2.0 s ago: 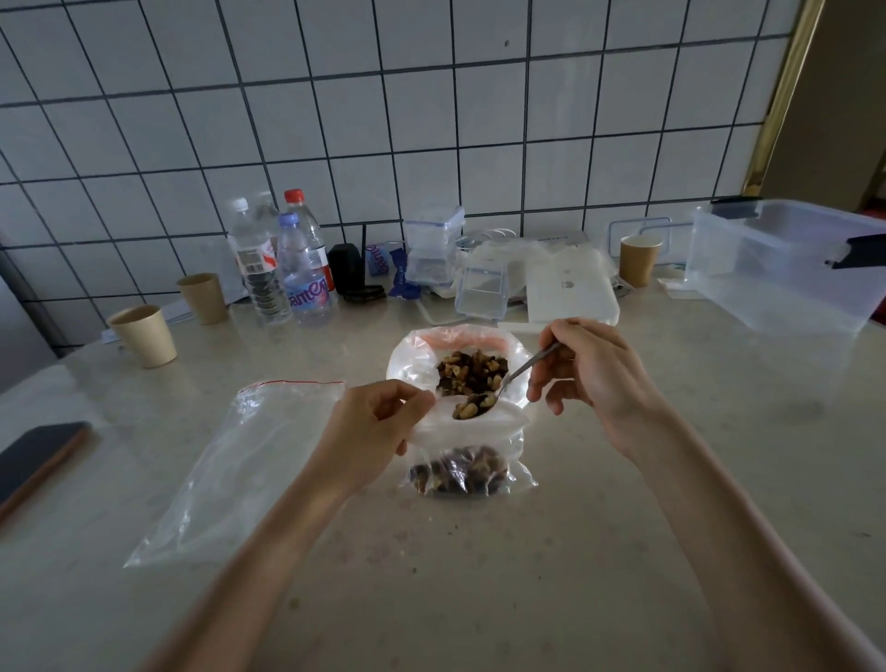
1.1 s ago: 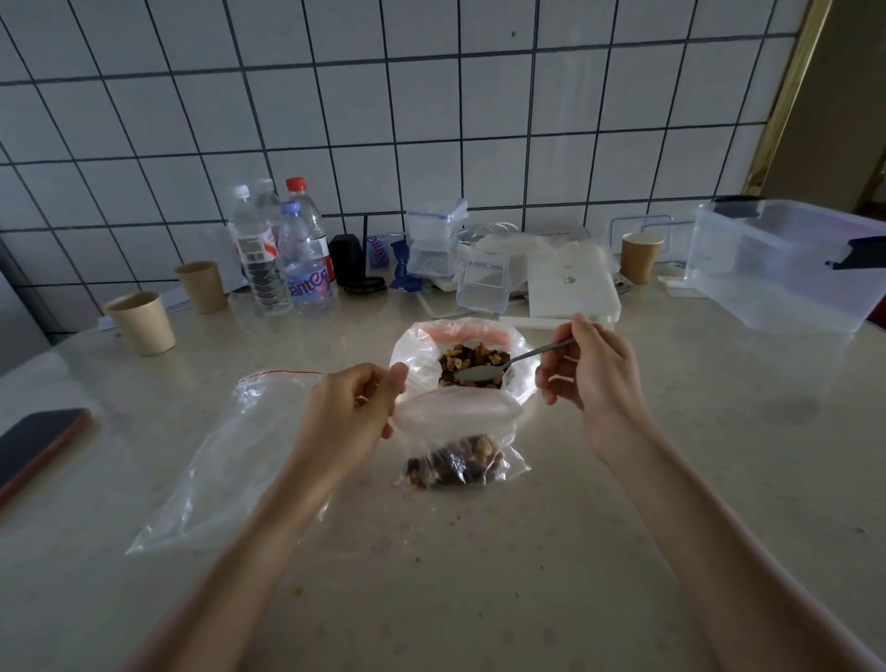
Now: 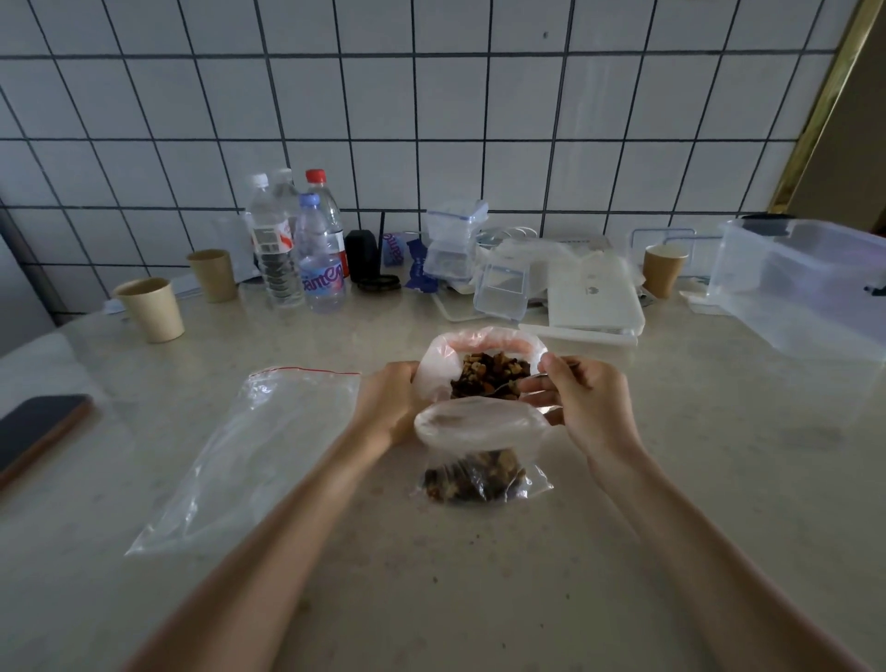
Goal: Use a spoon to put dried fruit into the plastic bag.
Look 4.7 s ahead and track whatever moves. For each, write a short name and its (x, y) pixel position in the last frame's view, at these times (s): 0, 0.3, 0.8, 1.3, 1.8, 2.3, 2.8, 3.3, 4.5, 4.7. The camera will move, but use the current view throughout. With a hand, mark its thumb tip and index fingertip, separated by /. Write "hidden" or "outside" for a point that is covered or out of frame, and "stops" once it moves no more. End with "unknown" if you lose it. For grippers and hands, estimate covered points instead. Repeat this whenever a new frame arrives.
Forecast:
metal spoon: (509, 387) (508, 383) (519, 377) (533, 369) (537, 374) (547, 360) (523, 390) (531, 384) (529, 389) (527, 391)
left hand: (449, 389)/(439, 396) (453, 374)/(443, 380) (449, 367)/(449, 371) (444, 356)/(435, 361) (463, 368)/(433, 379) (463, 398)/(461, 407) (463, 388)/(467, 394) (454, 394)/(459, 412) (448, 381)/(438, 404) (452, 380)/(445, 391)
right hand: (547, 356)/(534, 374) (540, 361)/(526, 380) (545, 361)/(530, 369) (579, 355)/(555, 365) (585, 357)/(555, 369) (606, 324)/(582, 346) (560, 334)/(542, 368) (594, 329)/(574, 356) (544, 374)/(528, 391) (549, 373)/(533, 383)

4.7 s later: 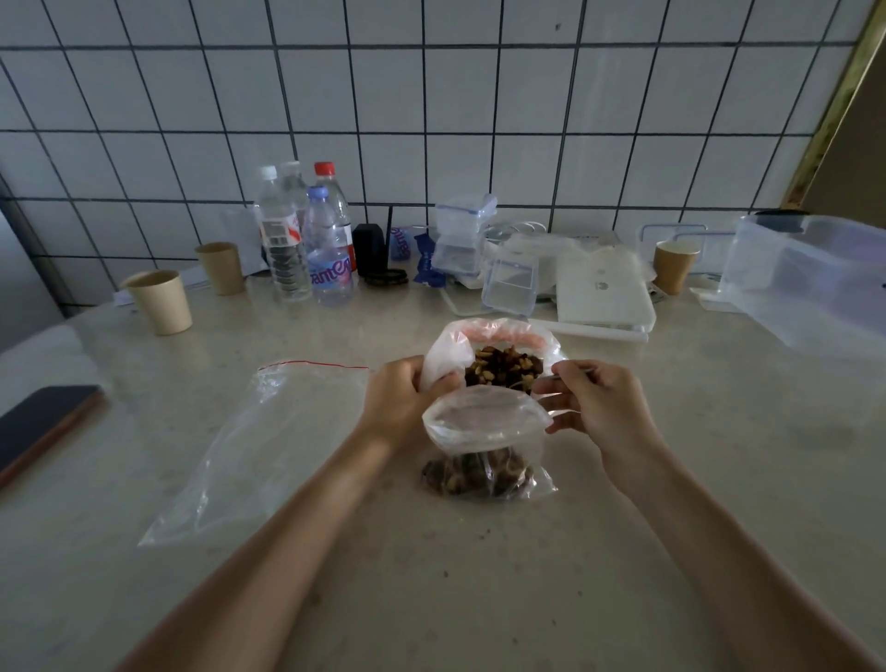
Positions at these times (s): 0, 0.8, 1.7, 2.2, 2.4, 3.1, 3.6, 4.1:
metal spoon: (537, 387) (530, 370) (559, 353) (524, 399) (525, 394) (558, 363) (545, 378) (537, 376)
left hand: (462, 374)/(454, 385) (461, 368)/(456, 376) (455, 378)/(435, 417) (467, 377)/(473, 406) (453, 379)/(459, 411) (414, 335)/(404, 353) (467, 371)/(457, 373) (477, 372)/(471, 363)
right hand: (560, 368)/(544, 378) (562, 362)/(546, 366) (612, 317)/(592, 337) (552, 338)/(536, 375) (566, 330)/(549, 368) (616, 341)/(594, 351) (563, 358)/(547, 380) (553, 365)/(539, 374)

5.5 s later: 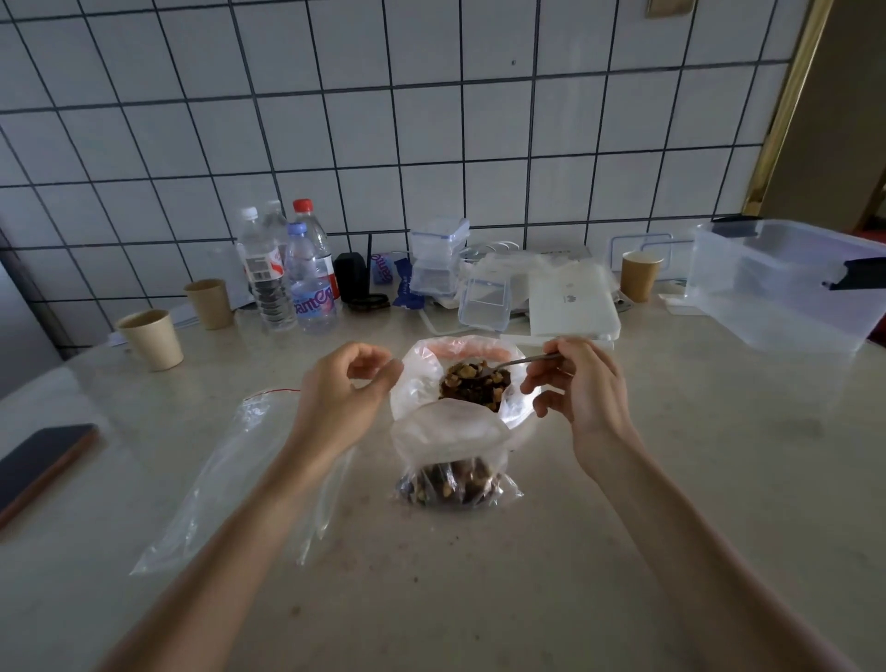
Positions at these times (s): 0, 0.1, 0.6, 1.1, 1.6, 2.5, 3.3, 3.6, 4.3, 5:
metal spoon: (515, 362) (515, 363) (511, 399) (493, 365) (513, 400) (519, 412) stops
left hand: (396, 361)/(390, 358) (388, 363)/(393, 379) (425, 403)/(438, 423) (414, 406)/(423, 425) (412, 411)/(423, 429) (422, 423)/(416, 426) (405, 421)/(425, 422) (427, 426)/(434, 420) (404, 403)/(402, 429) (438, 422)/(453, 425)
right hand: (559, 355)/(542, 356) (558, 350)/(545, 355) (550, 345)/(539, 369) (552, 321)/(536, 342) (538, 386)/(529, 392) (487, 429)/(486, 443) (485, 436)/(466, 439) (469, 432)/(465, 437) (489, 416)/(483, 439) (479, 443)/(474, 426)

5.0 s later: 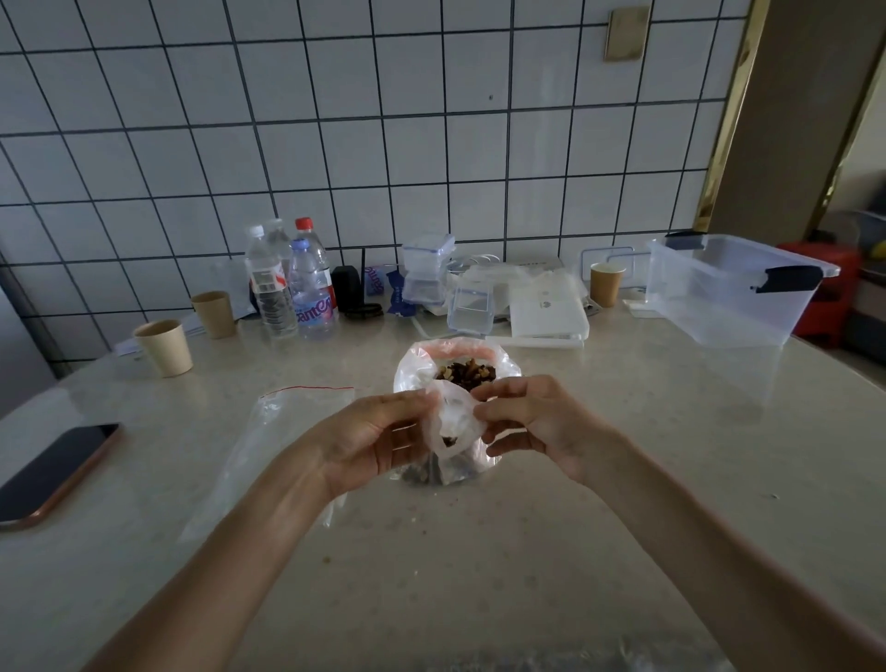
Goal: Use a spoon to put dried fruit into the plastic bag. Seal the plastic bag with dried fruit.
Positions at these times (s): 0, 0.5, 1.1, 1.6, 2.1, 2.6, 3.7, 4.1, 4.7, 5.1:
clear zip bag with dried fruit: (448, 435) (451, 428) (458, 424) (450, 420) (447, 411) (454, 413) stops
left hand: (441, 401)/(451, 406) (411, 381)/(402, 391) (439, 385)/(440, 389) (400, 374)/(398, 369) (407, 345)/(398, 353) (416, 340)/(393, 343) (387, 332)/(410, 352) (409, 342)/(420, 342) (438, 372)/(423, 367) (434, 355)/(427, 367)
right hand: (474, 420)/(469, 408) (500, 401)/(495, 407) (494, 396)/(505, 391) (508, 376)/(504, 368) (491, 362)/(487, 373) (487, 346)/(500, 357) (509, 324)/(474, 321) (476, 364)/(452, 350) (474, 380)/(476, 362) (473, 363)/(489, 378)

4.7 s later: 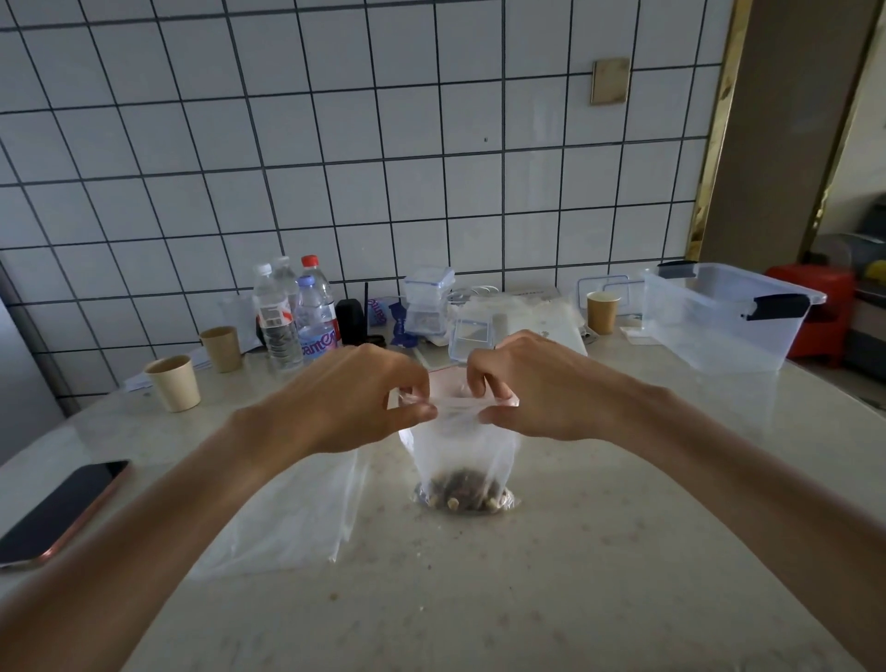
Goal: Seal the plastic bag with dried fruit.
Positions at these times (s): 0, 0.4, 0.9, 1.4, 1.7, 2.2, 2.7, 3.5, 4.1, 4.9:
clear zip bag with dried fruit: (462, 445) (460, 446) (460, 447) (464, 451) (464, 451) (461, 451) (457, 461) (461, 466) (465, 466) (476, 448)
left hand: (439, 406)/(425, 401) (436, 391)/(429, 401) (428, 406)/(424, 409) (454, 415)/(448, 397) (456, 421)/(435, 400) (448, 422)/(429, 398) (444, 421)/(425, 402) (473, 409)/(466, 392) (455, 407)/(441, 404) (442, 409)/(429, 396)
right hand: (475, 413)/(476, 395) (473, 398)/(489, 411) (480, 398)/(499, 415) (465, 411)/(459, 405) (476, 409)/(470, 404) (484, 420)/(501, 407) (476, 420)/(505, 413) (474, 391)/(471, 395) (489, 411)/(495, 400) (523, 401)/(530, 381)

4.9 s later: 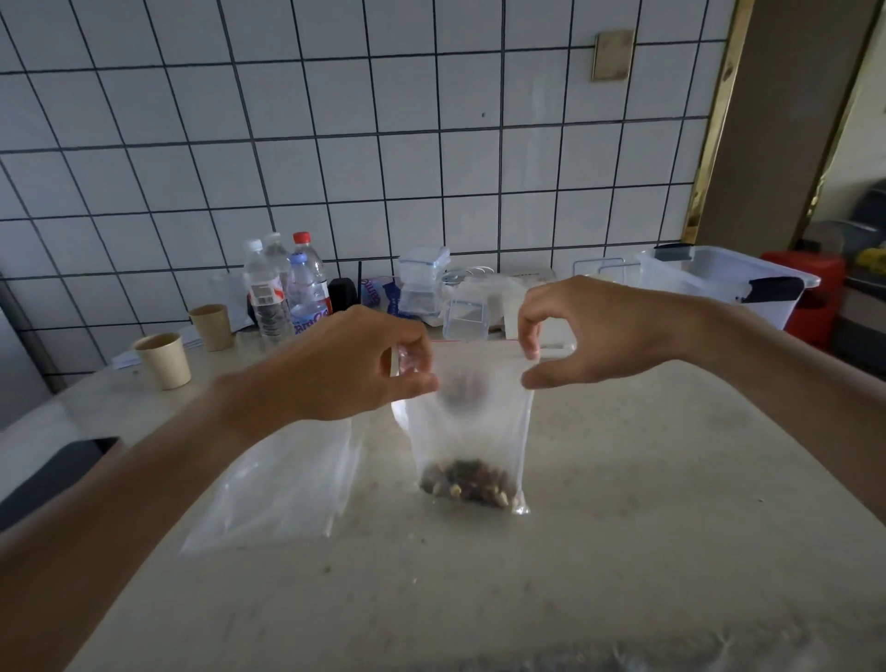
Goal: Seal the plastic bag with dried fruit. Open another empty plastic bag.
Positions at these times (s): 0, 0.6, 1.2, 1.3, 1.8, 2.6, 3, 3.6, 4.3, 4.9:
clear zip bag with dried fruit: (471, 424) (477, 441) (555, 407) (594, 391) (586, 362) (592, 378) stops
empty clear zip bag with red strip: (280, 471) (280, 471) (280, 471) (280, 471) (280, 471) (280, 471) (300, 460) (281, 449) (421, 415) (451, 427)
left hand: (438, 385)/(424, 372) (456, 480)/(442, 424) (504, 422)/(501, 418) (501, 441)/(502, 434) (506, 468)/(507, 461) (382, 393)/(381, 398) (266, 437)/(256, 455) (238, 421)/(229, 415) (375, 360)/(357, 348) (427, 362)/(432, 371)
right hand: (519, 377)/(527, 358) (512, 428)/(522, 352) (581, 403)/(567, 416) (616, 380)/(601, 388) (607, 353)/(592, 361) (482, 469)/(468, 452) (482, 477)/(477, 478) (485, 482)/(480, 480) (454, 386)/(447, 375) (466, 326)/(472, 396)

